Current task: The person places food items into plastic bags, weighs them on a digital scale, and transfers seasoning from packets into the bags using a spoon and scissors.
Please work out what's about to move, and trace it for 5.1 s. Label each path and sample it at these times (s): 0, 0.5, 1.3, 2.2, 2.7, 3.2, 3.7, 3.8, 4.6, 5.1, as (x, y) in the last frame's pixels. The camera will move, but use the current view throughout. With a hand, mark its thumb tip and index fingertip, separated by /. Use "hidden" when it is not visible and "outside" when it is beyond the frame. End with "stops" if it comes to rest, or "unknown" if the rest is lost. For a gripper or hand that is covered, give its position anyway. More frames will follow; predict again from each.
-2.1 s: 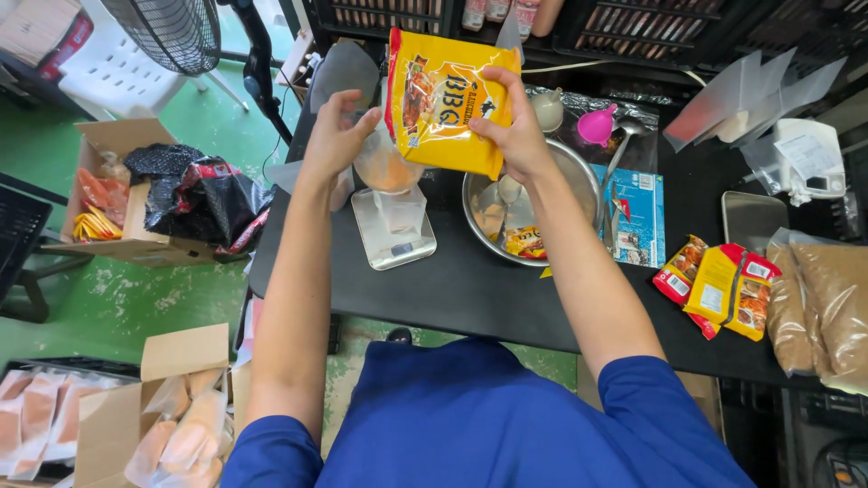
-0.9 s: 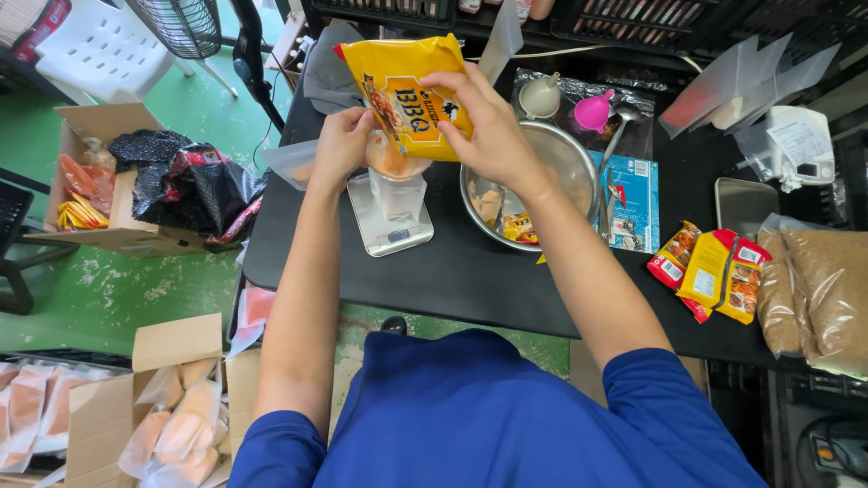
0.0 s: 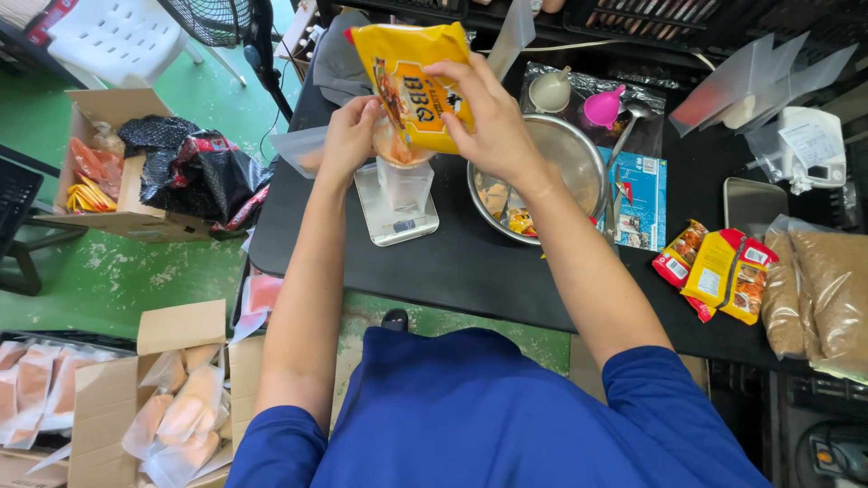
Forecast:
yellow BBQ seasoning packet: (416, 89) (471, 82) (480, 91) (486, 95) (523, 120) (537, 115) (547, 113) (541, 110) (437, 71) (427, 75)
clear wide plastic funnel: (400, 144) (404, 137) (395, 118) (408, 135) (408, 135) (424, 137) (432, 132) (432, 132) (414, 131) (412, 133)
silver digital scale: (397, 207) (397, 207) (397, 207) (400, 212) (422, 215) stops
left hand: (373, 100)/(385, 99) (373, 104)/(374, 94) (425, 143)/(354, 67) (374, 216)/(352, 204) (400, 214)/(383, 192) (443, 178)/(390, 122) (453, 190)/(386, 125) (450, 183)/(372, 114) (428, 154)/(380, 50) (430, 157)/(383, 52)
right hand: (451, 115)/(430, 71) (481, 101)/(501, 49) (498, 108)/(526, 71) (501, 115)/(530, 87) (532, 140)/(567, 118) (546, 136)/(584, 111) (563, 137)/(592, 111) (558, 132)/(587, 104) (467, 108)/(459, 55) (460, 115)/(443, 67)

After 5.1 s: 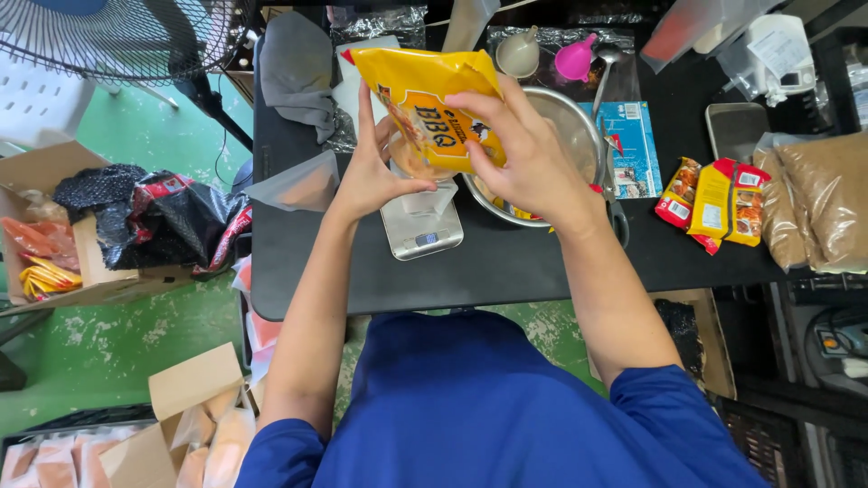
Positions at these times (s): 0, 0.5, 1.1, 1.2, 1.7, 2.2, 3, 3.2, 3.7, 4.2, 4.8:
yellow BBQ seasoning packet: (431, 108) (489, 106) (501, 113) (500, 114) (442, 109) (425, 105) (455, 107) (458, 106) (461, 102) (418, 129) (522, 88)
clear wide plastic funnel: (411, 157) (416, 150) (417, 147) (417, 148) (417, 157) (415, 153) (414, 149) (415, 149) (415, 149) (412, 155) (419, 135)
left hand: (439, 182)/(362, 80) (434, 183)/(357, 80) (438, 182)/(363, 80) (438, 182)/(363, 81) (440, 179)/(365, 78) (436, 178)/(362, 77) (438, 181)/(403, 101) (438, 180)/(403, 101) (436, 179)/(401, 98) (435, 186)/(401, 105) (435, 179)/(398, 92)
right hand: (474, 141)/(453, 99) (508, 119)/(539, 64) (514, 126)/(554, 79) (512, 129)/(552, 82) (470, 134)/(457, 83) (464, 133)/(441, 89) (472, 133)/(470, 77) (474, 135)/(475, 77) (478, 130)/(488, 67) (456, 147)/(435, 103) (506, 119)/(566, 47)

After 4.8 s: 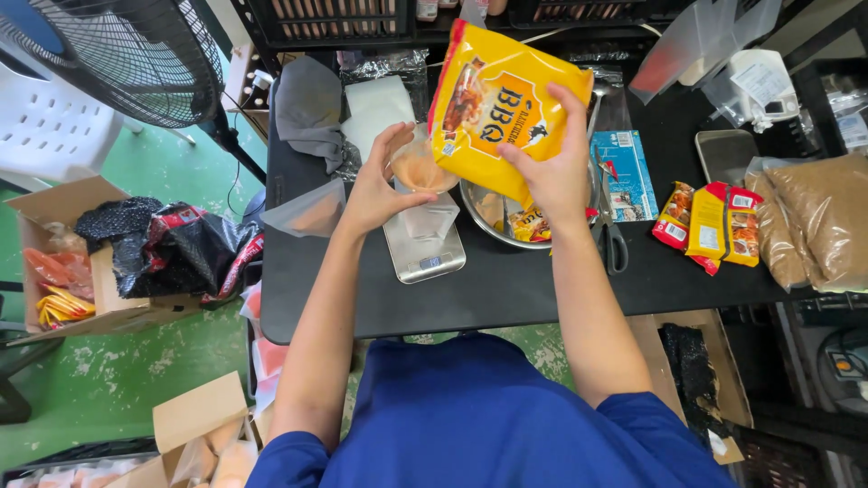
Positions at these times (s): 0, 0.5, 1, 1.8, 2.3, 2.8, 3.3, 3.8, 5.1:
yellow BBQ seasoning packet: (505, 111) (498, 138) (538, 147) (551, 158) (519, 154) stops
metal spoon: hidden hidden hidden hidden (507, 219) (523, 206) (524, 137) (470, 180) (472, 157)
left hand: (437, 202)/(402, 124) (441, 202)/(406, 123) (444, 210)/(407, 127) (438, 209)/(398, 130) (449, 227)/(376, 138) (461, 209)/(365, 159) (445, 218)/(359, 135) (438, 216)/(351, 132) (437, 201)/(358, 110)
right hand: (502, 145)/(553, 81) (516, 152)/(531, 134) (550, 166)/(516, 159) (539, 184)/(531, 174) (504, 196)/(509, 192) (549, 197)/(544, 192) (612, 156)/(603, 152) (484, 203)/(491, 204) (508, 182)/(513, 174)

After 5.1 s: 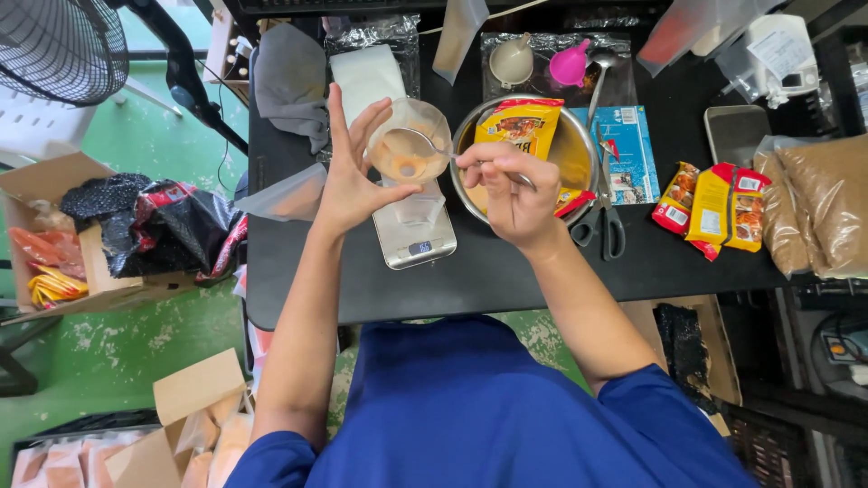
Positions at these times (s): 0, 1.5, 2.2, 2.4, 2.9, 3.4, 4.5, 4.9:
clear wide plastic funnel: (408, 142) (536, 149) (517, 170) stops
metal spoon: (445, 153) (616, 167) (552, 200) (556, 189) (563, 197) stops
empty translucent plastic pouch: hidden hidden hidden hidden (384, 120) (383, 122) (494, 77) (529, 96)
left hand: (421, 187)/(331, 88) (539, 190)/(520, 101) (465, 114)/(476, 73) (408, 87)/(404, 93) (413, 150)/(401, 127) (393, 140)/(389, 137) (493, 125)/(498, 123) (524, 113)/(528, 115)
right hand: (494, 172)/(498, 164) (691, 180)/(704, 190) (570, 203)/(573, 201) (567, 194)/(575, 178) (466, 171)/(492, 195) (456, 186)/(473, 198) (490, 111)/(480, 131) (518, 129)/(514, 136)

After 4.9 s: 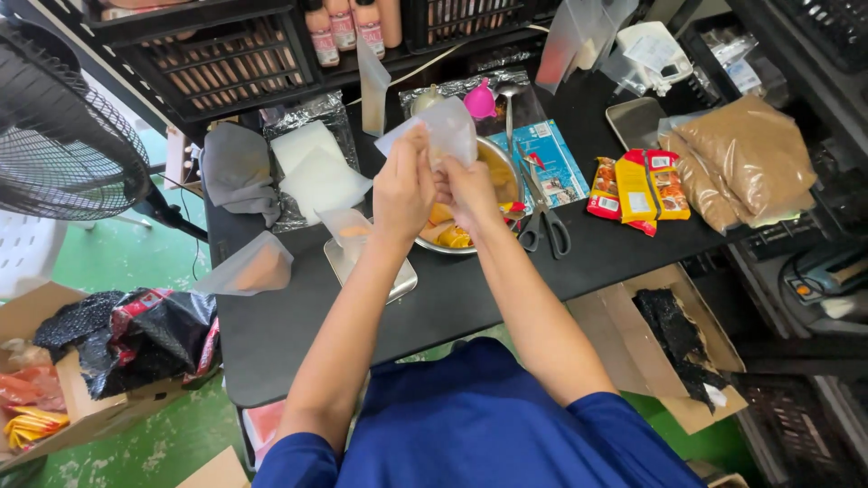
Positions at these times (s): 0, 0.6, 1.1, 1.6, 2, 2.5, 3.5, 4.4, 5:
empty translucent plastic pouch: (431, 134) (387, 103) (302, 205) (249, 258) (249, 275) (268, 271) (412, 208) (364, 205) (247, 320)
left hand: (423, 148)/(428, 148) (349, 121)/(281, 81) (240, 214)/(210, 203) (188, 285)/(159, 285) (187, 305)/(173, 313) (196, 289)/(200, 292) (356, 204)/(345, 198) (374, 238)/(328, 176) (316, 300)/(282, 252)
right hand: (436, 163)/(436, 170) (442, 144)/(439, 90) (342, 228)/(343, 198) (302, 277)/(286, 235) (291, 300)/(271, 258) (317, 285)/(300, 242) (444, 242)/(451, 205) (398, 223)/(406, 192) (299, 284)/(294, 284)

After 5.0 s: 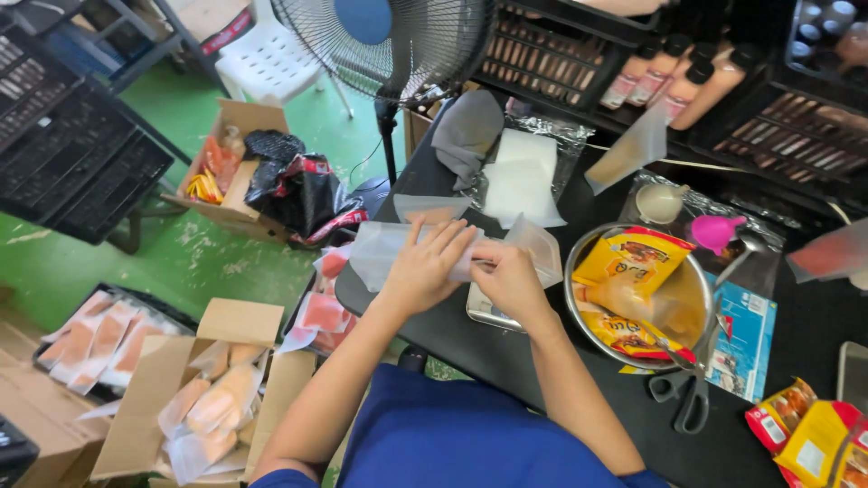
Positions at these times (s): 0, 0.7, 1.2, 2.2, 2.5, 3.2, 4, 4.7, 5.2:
clear wide plastic funnel: (618, 298) (621, 301) (623, 302) (586, 346) (448, 262) (441, 239) stops
metal spoon: (667, 347) (667, 347) (667, 347) (667, 347) (667, 347) (631, 306) (668, 330) (683, 316) (637, 287)
empty translucent plastic pouch: (407, 253) (497, 271) (593, 340) (465, 308) (434, 300) (445, 273) stops
translucent pouch with orange seasoning: (537, 251) (537, 251) (537, 251) (537, 251) (537, 251) (537, 251) (538, 256) (557, 275) (553, 278)
left hand: (458, 280)/(474, 228) (515, 289)/(532, 225) (611, 378)/(617, 285) (595, 392)/(589, 301) (478, 305)/(442, 252) (455, 297)/(398, 251) (527, 241)/(531, 227) (553, 260)/(557, 258) (548, 261)/(554, 260)
right hand: (466, 262)/(461, 258) (609, 279)/(602, 278) (612, 310)/(620, 304) (677, 313)/(691, 290) (587, 291)/(601, 272) (642, 301)/(645, 297) (686, 338)/(690, 335) (749, 325)/(757, 326) (613, 283)/(618, 286)

